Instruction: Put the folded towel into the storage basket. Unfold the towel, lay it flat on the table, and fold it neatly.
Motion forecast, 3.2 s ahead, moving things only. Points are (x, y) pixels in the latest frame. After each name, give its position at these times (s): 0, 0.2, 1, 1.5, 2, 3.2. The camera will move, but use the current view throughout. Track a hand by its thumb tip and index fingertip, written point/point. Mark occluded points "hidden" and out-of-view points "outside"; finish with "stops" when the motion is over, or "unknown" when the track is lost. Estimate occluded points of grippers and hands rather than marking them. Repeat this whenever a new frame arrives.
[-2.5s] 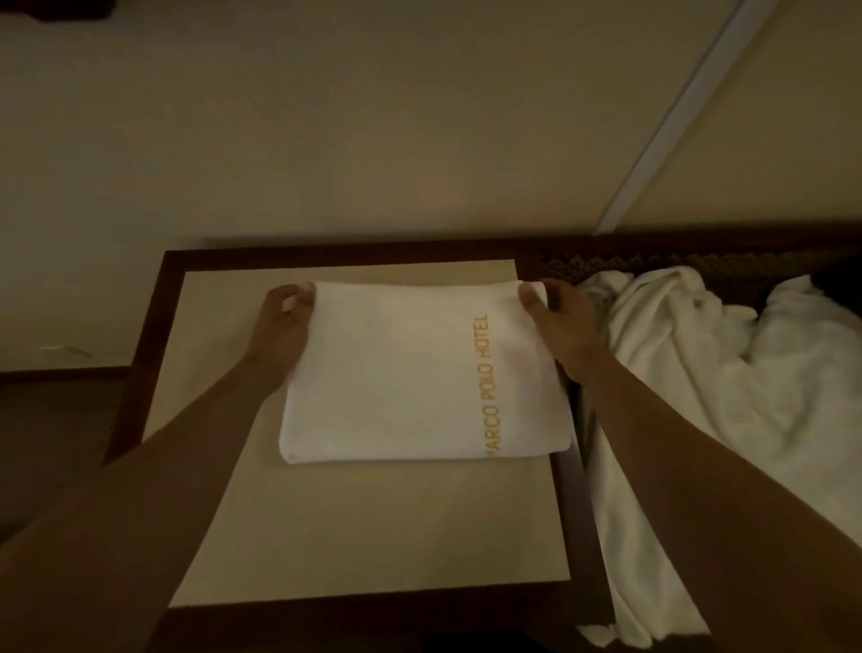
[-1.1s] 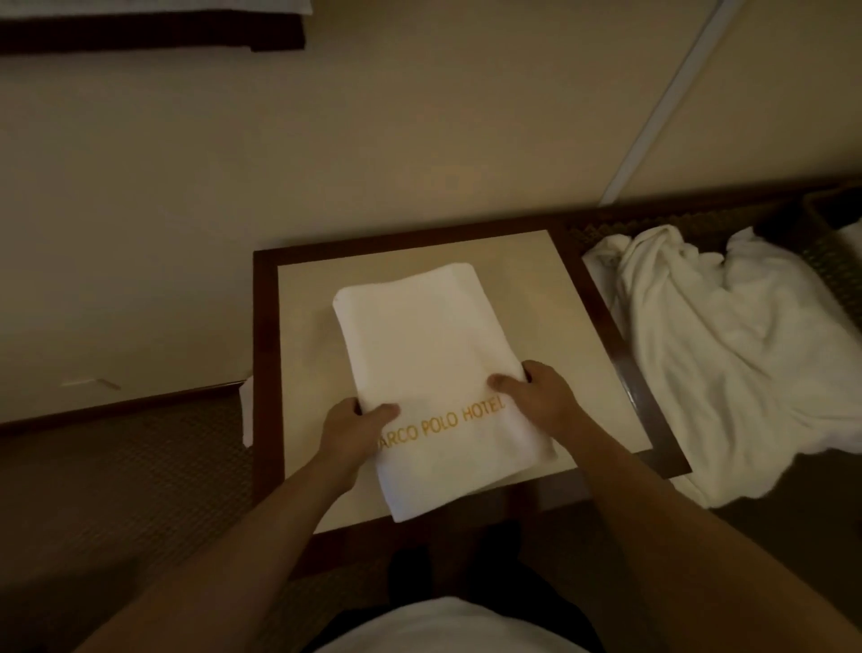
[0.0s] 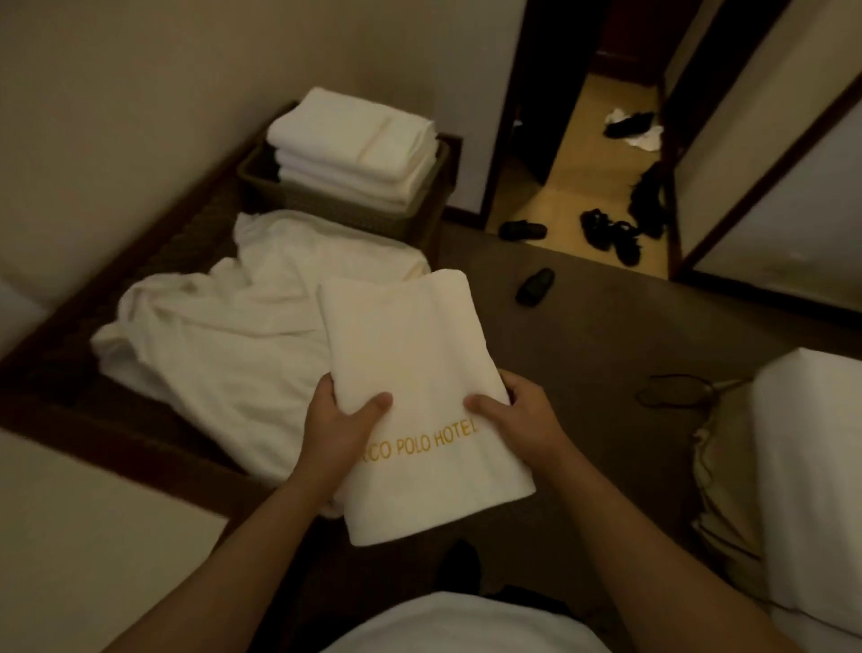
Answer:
folded white towel with gold hotel lettering: (418, 401) (502, 363) (453, 108) (346, 72) (358, 112) (352, 110)
left hand: (388, 393)/(357, 377) (481, 345)/(455, 328) (434, 101)/(416, 101) (329, 57)/(305, 73) (371, 120)/(353, 137) (346, 312)/(310, 296)
right hand: (469, 400)/(470, 380) (548, 360)/(548, 345) (491, 87)/(490, 81) (382, 33)/(381, 45) (399, 94)/(400, 106) (341, 258)/(314, 259)

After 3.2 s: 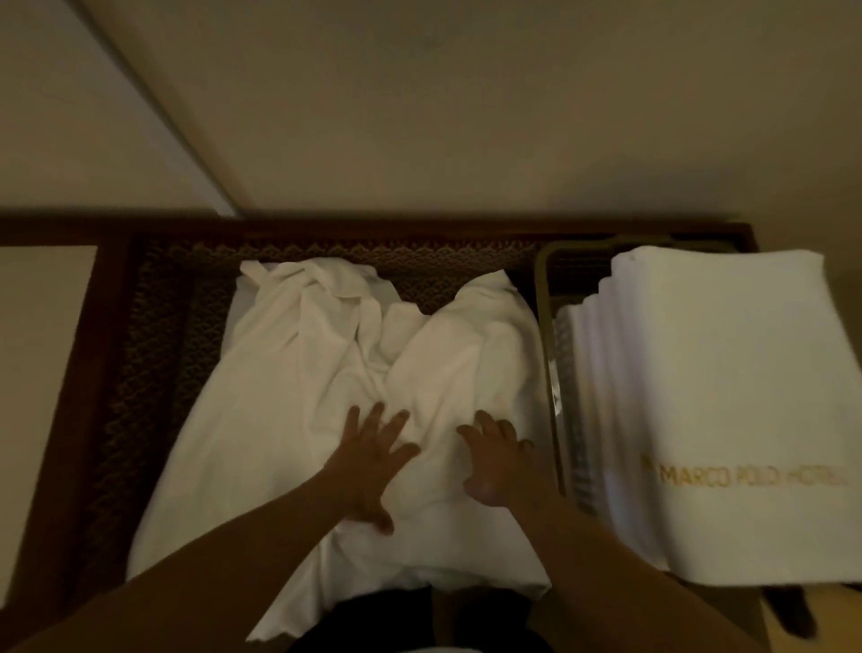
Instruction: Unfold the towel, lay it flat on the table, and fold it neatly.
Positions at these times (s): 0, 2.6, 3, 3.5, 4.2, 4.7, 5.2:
loose white towel: (451, 390) outside outside outside outside outside outside
left hand: (386, 527)/(408, 443) outside outside unknown

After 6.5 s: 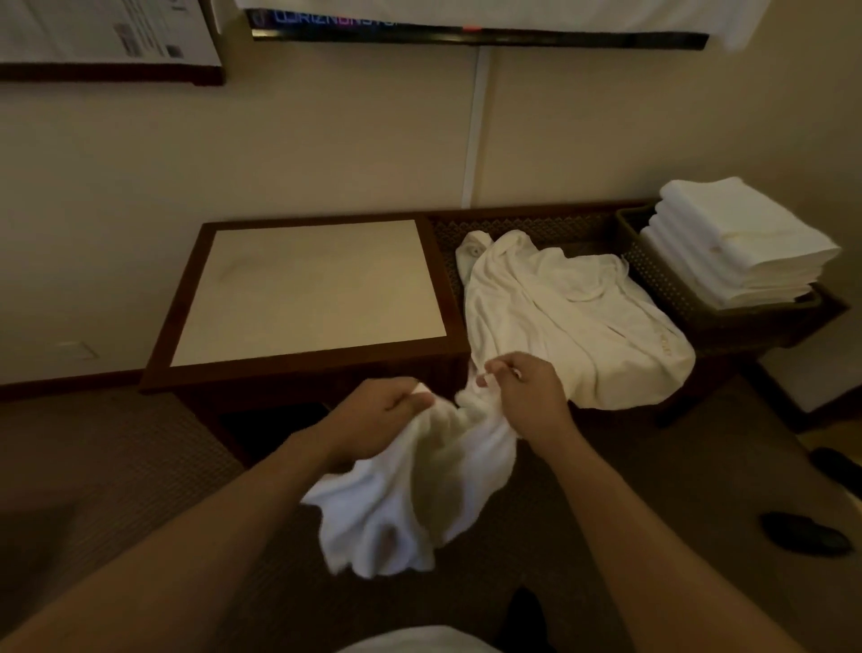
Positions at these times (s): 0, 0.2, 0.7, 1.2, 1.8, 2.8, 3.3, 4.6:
loose white towel: (411, 485) (402, 480) (427, 500) (436, 487) (405, 526) (421, 522) (411, 498) (414, 473)
left hand: (429, 392)/(431, 414) (454, 389)/(451, 409) (416, 464)/(417, 437) (350, 472)/(352, 484) (413, 438)/(422, 427) (414, 419)/(412, 455) (397, 461)/(399, 477) (404, 462)/(401, 431)
right hand: (502, 368)/(488, 370) (447, 390)/(436, 354) (453, 380)/(443, 376) (538, 376)/(527, 385) (482, 434)/(492, 405) (435, 429)/(427, 418) (442, 386)/(428, 365) (433, 391)/(416, 370)

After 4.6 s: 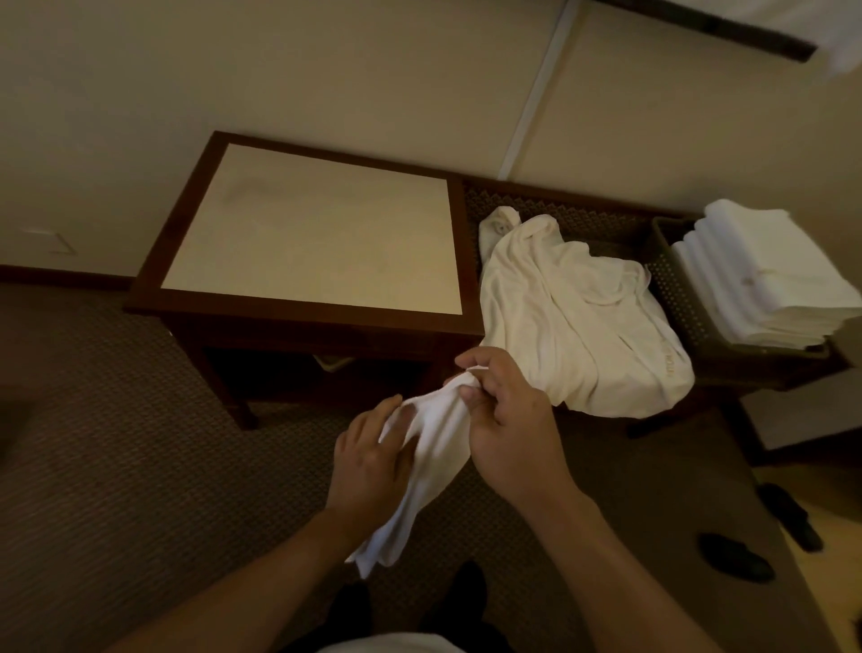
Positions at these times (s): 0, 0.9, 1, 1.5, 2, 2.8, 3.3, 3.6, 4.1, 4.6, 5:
loose white towel: (424, 464) (414, 467) (416, 465) (455, 449) (403, 487) (422, 472) (462, 446) (444, 446) (419, 437) (404, 424) (371, 403)
left hand: (408, 445)/(408, 411) (383, 412)/(388, 406) (367, 397)/(368, 388) (356, 409)/(358, 421) (444, 399)/(442, 404) (305, 390)/(315, 386) (375, 416)/(384, 414) (347, 444)/(345, 446) (284, 420)/(295, 402) (264, 375)/(275, 371) (239, 313)/(244, 300)
right hand: (469, 388)/(456, 363) (482, 404)/(469, 377) (490, 396)/(484, 369) (625, 334)/(618, 317) (434, 413)/(463, 419) (457, 431)/(491, 437) (545, 326)/(565, 334) (561, 293)/(566, 295) (569, 320)/(567, 301) (556, 344)/(556, 328) (546, 366)/(552, 356)

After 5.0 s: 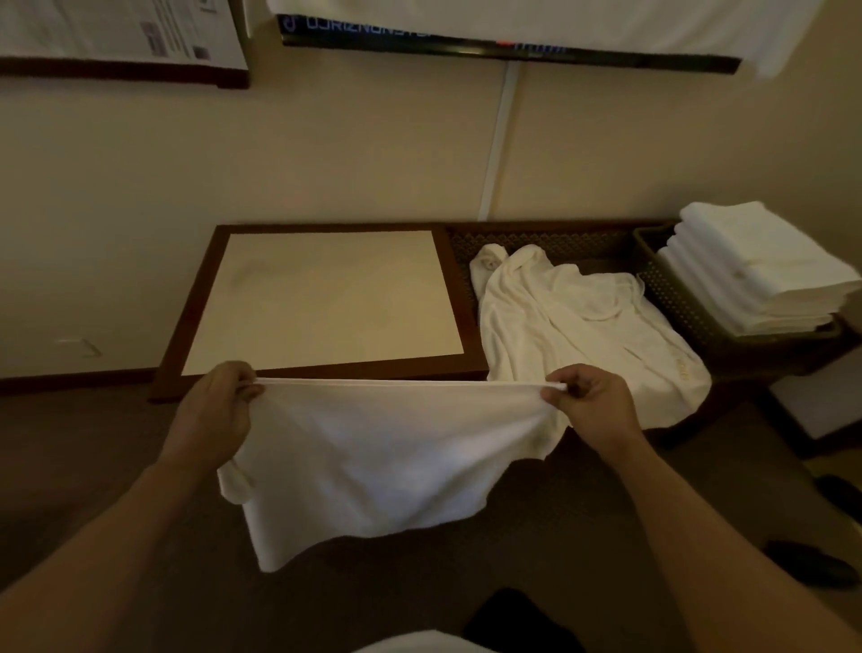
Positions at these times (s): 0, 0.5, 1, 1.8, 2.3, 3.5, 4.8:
loose white towel: (384, 455) (362, 452) (374, 438) (376, 324) (378, 321) (379, 322) (360, 310)
left hand: (252, 389)/(255, 376) (235, 394)/(247, 384) (240, 401)/(256, 381) (308, 202)/(305, 210) (321, 220)/(322, 219) (239, 214)/(233, 210) (204, 365)/(201, 356)
right hand: (545, 392)/(548, 381) (502, 420)/(507, 410) (507, 370)/(510, 357) (493, 210)/(495, 213) (468, 216)/(472, 224) (313, 250)/(320, 236) (303, 307)/(314, 289)

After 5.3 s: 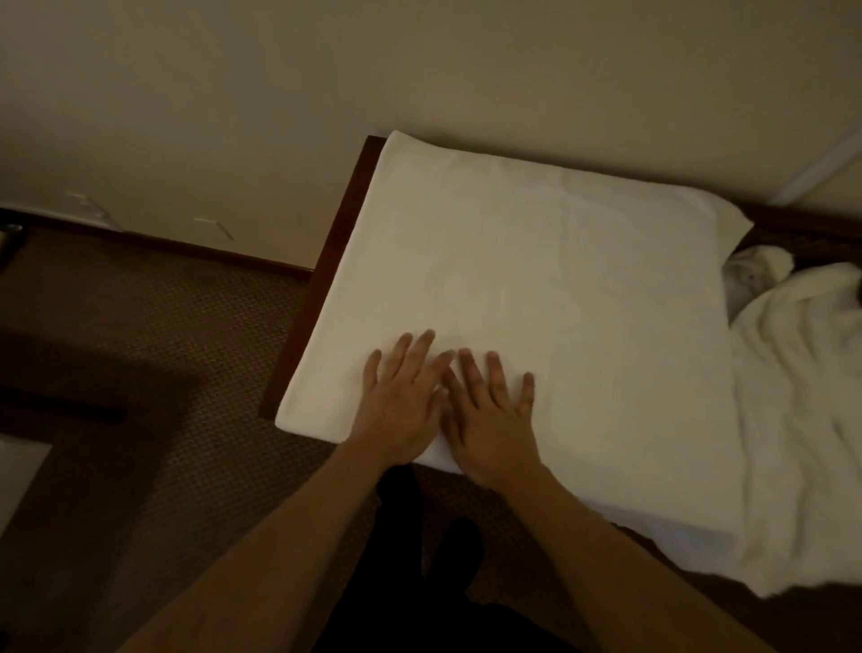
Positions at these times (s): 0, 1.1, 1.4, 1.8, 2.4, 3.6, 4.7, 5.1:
loose white towel: (539, 337) (539, 337) (539, 337) (539, 337) (539, 337) (457, 309) (538, 309) (544, 297)
left hand: (439, 394)/(442, 357) (465, 381)/(448, 336) (384, 372)/(351, 332) (428, 307)/(399, 272) (397, 155)/(386, 131) (312, 99)/(312, 106) (571, 175)/(577, 166) (536, 167)/(526, 152)
right hand: (442, 411)/(447, 365) (641, 455)/(665, 422) (584, 437)/(609, 402) (546, 333)/(568, 302) (459, 178)/(491, 161) (297, 227)/(287, 234) (657, 258)/(659, 291) (690, 217)/(685, 226)

